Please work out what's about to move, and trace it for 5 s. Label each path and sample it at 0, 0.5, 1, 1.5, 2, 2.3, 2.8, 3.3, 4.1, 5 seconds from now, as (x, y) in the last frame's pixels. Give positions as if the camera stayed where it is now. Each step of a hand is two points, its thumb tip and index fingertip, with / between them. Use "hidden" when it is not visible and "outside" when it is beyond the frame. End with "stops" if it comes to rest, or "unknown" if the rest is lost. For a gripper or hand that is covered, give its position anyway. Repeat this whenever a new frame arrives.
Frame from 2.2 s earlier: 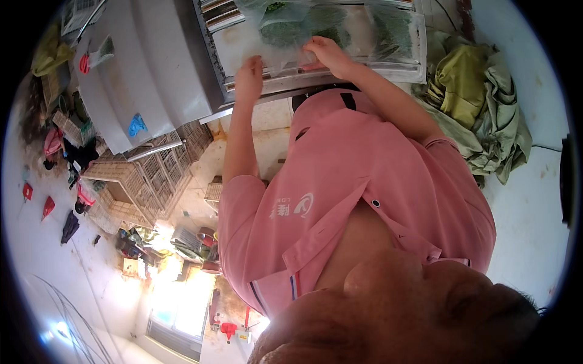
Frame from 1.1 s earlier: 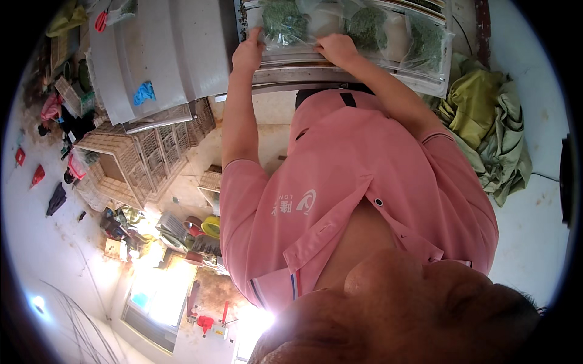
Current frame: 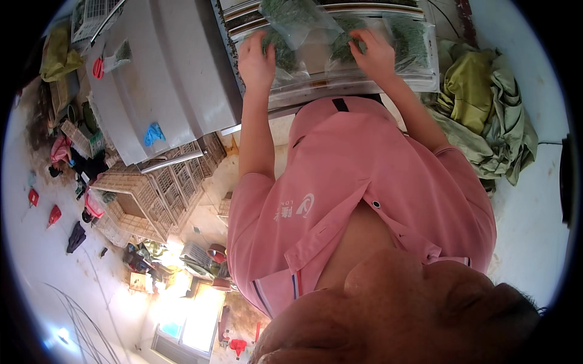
clear bag of green vegetables: (293, 15) (292, 3) outside outside outside outside outside outside outside outside
left hand: (272, 44)/(265, 35) (268, 19)/(265, 17) (251, 4)/(248, 5) outside outside outside outside outside (293, 39)/(273, 19) (256, 51)/(233, 44)
right hand: (352, 41)/(353, 35) (335, 26)/(331, 18) outside outside outside outside outside outside (327, 47)/(324, 16) (386, 31)/(395, 4)

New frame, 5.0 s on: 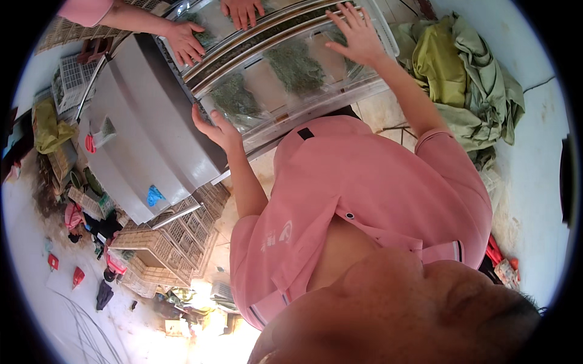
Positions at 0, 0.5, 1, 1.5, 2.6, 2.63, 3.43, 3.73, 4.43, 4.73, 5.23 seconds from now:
gray metal vacuum sealer lid: (150, 130) (150, 130) (150, 130) (150, 130) (175, 106) (172, 108) (143, 116) (142, 125) (141, 127) (140, 128) (140, 133)
left hand: (215, 110)/(194, 108) (239, 113)/(223, 107) (284, 128)/(272, 120) (281, 158)/(270, 152) (237, 210)/(242, 205) (243, 210)/(249, 206) (248, 196)/(254, 193) (255, 198)/(260, 196) (247, 195)/(253, 192) (241, 192)/(249, 190) (207, 197)/(210, 194)
right hand: (327, 46)/(326, 15) (331, 46)/(332, 18) (341, 51)/(340, 26) (341, 43)/(337, 22) (189, 205)/(174, 201) (189, 206)/(178, 200) (191, 196)/(182, 186) (193, 197)/(186, 188) (194, 198)/(186, 187) (194, 198)/(187, 188) (194, 204)/(185, 192)

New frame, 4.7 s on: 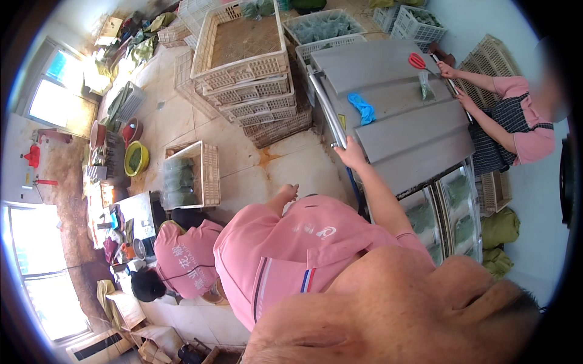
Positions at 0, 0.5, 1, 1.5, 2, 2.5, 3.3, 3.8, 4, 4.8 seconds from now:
gray metal vacuum sealer lid: (396, 109) (397, 110) (425, 118) (454, 197) (432, 237) (437, 240) (452, 204) stops
vacuum-sealed pack of greens: hidden hidden hidden (355, 73) (355, 73) (355, 73) (355, 73) (336, 38) (321, 42) hidden
vacuum-sealed pack of greens: hidden hidden hidden (372, 107) (372, 107) (372, 107) (372, 107) (372, 107) (372, 107) (343, 32)
vacuum-sealed pack of greens: hidden hidden hidden hidden (389, 159) (389, 159) (391, 169) (392, 152) (396, 141) (372, 80)
left hand: (297, 183)/(295, 190) (310, 149)/(308, 151) (332, 117)/(328, 96) (398, 220)/(403, 217) (377, 268)/(378, 265) (385, 280)/(387, 271) (378, 126)/(383, 100) (342, 49)/(329, 29) (347, 54)/(337, 40) (346, 47)/(341, 31)
right hand: (335, 147)/(345, 142) (335, 147)/(345, 140) (355, 174)/(376, 157) (404, 283)/(418, 282) (386, 303)/(389, 306) (384, 299)/(393, 294) (385, 171)/(397, 190) (383, 158)/(397, 166) (385, 153)/(402, 156) (361, 92)/(380, 99)

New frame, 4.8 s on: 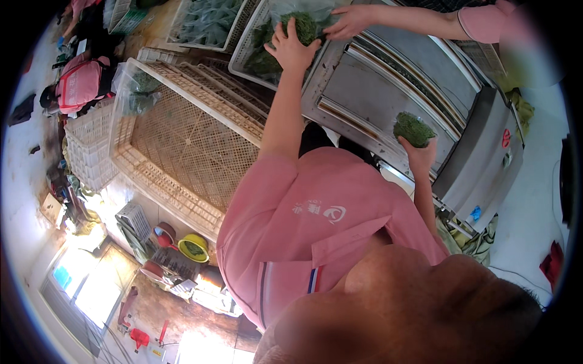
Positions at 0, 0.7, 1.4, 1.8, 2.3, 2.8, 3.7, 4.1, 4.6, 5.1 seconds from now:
vacuum-sealed pack of greens: (414, 130) (317, 71) hidden hidden hidden hidden hidden hidden hidden hidden
clear bag of green vegetables: (140, 100) (140, 100) (140, 100) (140, 100) (139, 100) (110, 128) (414, 87) (434, 104) stops
clear bag of green vegetables: hidden hidden hidden hidden (158, 74) (129, 92) (430, 101) (413, 88) stops
beige plastic crate: (189, 150) (189, 150) (189, 150) (189, 150) (192, 139) (193, 134) (185, 141) (191, 135) (197, 183) (199, 243)
left hand: (315, 43)/(290, 22) (316, 83)/(306, 71) (254, 122)/(253, 118) (249, 199)/(232, 191) (248, 199)/(245, 195) (247, 199)/(245, 195) (241, 195)/(232, 195) (232, 206)/(222, 205) (242, 260)/(241, 262) (248, 259)/(248, 262)
right hand: (401, 137)/(420, 132) (353, 94)/(357, 79) (372, 118)/(369, 116) (249, 113)/(244, 94) (133, 94)/(116, 74) (104, 109)/(102, 98) (432, 86)/(450, 79) (360, 148)/(365, 129) (281, 189)/(264, 165) (189, 283)/(171, 278)

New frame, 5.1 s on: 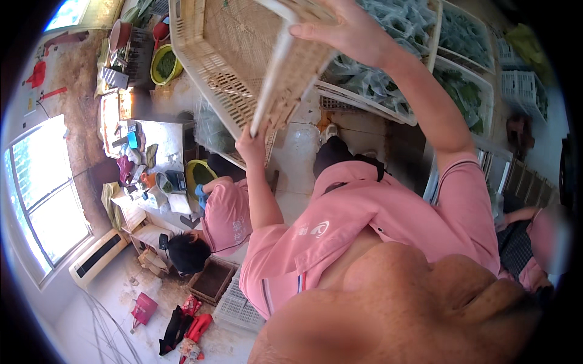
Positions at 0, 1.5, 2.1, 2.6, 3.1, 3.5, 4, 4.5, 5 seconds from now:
clear bag of green vegetables: (470, 224) (470, 224) (470, 224) (471, 234) (439, 240) (439, 239) stops
left hand: (262, 123)/(253, 125) (317, 163)/(314, 164) (416, 156)/(413, 152) (447, 214)/(458, 203) (436, 230)/(432, 225) (438, 229)/(435, 223) (430, 222)/(436, 219) (426, 219)/(434, 219) (424, 217)/(434, 216)
right hand: (313, 31)/outside (401, 193)/(404, 187) (439, 231)/(436, 228) (459, 242)/(458, 242) (423, 253)/(420, 251) (428, 251)/(425, 247) (420, 247)/(420, 248) (403, 249)/(411, 247) (402, 246)/(405, 245)

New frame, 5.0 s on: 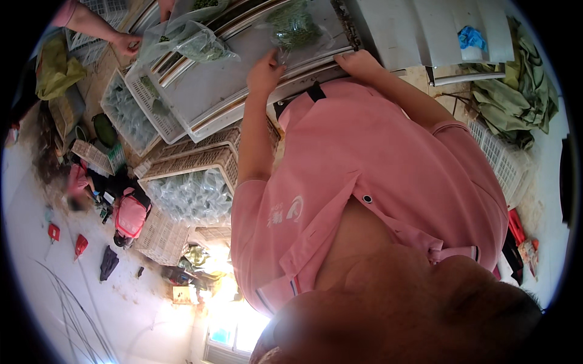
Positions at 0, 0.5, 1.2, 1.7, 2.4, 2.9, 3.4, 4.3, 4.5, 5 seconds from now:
clear bag of green vegetables: (294, 25) (296, 27) (307, 27) (315, 21) stops
clear bag of green vegetables: (202, 45) (202, 45) (202, 45) (204, 42) (241, 47) (245, 43) (241, 54) (250, 44) stops
clear bag of green vegetables: hidden hidden hidden hidden hidden hidden hidden (211, 187) (212, 184) (181, 206)
left hand: (285, 68)/(274, 49) (291, 59)/(272, 38) (300, 61)/(285, 38) (271, 82)/(248, 71) (227, 78)/(222, 67) (234, 73)/(226, 61) (233, 88)/(226, 76) (225, 172)/(222, 172) (225, 177)/(218, 179) (176, 214)/(173, 213)
right hand: (346, 65)/(342, 61) (345, 63)/(342, 57) (354, 66)/(356, 64) (222, 37)/(217, 37) (272, 49)/(264, 47) (277, 61)/(273, 53) (271, 69)/(273, 58) (280, 107)/(274, 105) (264, 118)/(258, 115) (222, 159)/(223, 154)

